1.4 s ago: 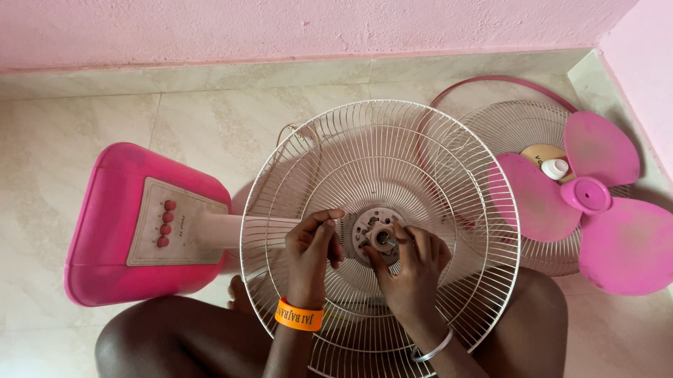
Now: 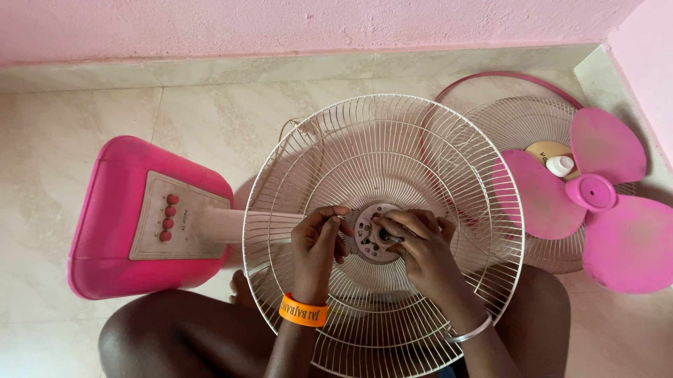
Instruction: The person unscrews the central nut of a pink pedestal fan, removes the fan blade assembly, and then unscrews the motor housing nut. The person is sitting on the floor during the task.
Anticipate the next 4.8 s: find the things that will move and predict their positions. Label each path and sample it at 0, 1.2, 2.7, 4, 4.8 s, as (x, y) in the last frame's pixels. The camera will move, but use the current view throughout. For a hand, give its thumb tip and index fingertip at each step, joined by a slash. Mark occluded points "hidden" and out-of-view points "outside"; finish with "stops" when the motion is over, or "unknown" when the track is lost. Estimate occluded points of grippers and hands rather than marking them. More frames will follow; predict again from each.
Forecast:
right hand: (398, 246)/(378, 223) (364, 245)/(393, 218) (379, 252)/(389, 225) (367, 255)/(398, 213) (370, 252)/(391, 220)

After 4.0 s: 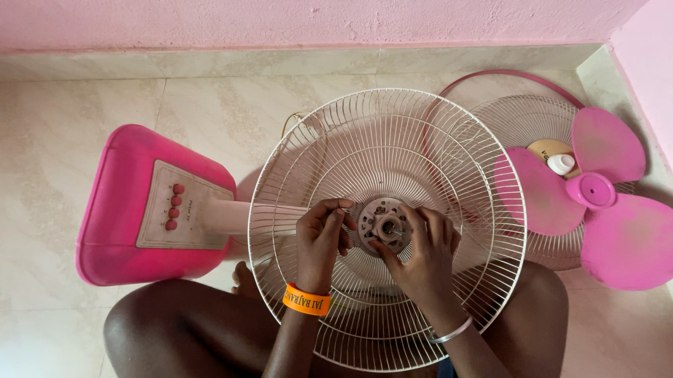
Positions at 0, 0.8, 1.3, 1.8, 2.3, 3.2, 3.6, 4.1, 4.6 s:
right hand: (371, 247)/(403, 205) (374, 244)/(395, 212) (389, 243)/(386, 213) (372, 247)/(403, 208) (373, 242)/(399, 211) (396, 242)/(382, 213) (378, 251)/(396, 204) (374, 245)/(398, 210) (378, 245)/(394, 208)

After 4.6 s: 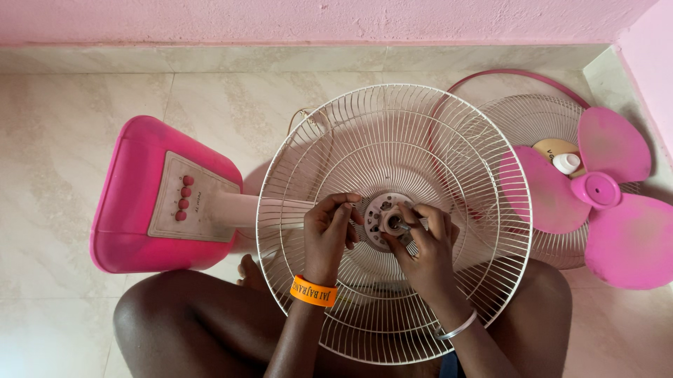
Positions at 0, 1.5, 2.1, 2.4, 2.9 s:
right hand: (383, 240)/(399, 204) (377, 240)/(407, 203) (388, 239)/(399, 201) (405, 240)/(393, 205) (375, 241)/(407, 203)

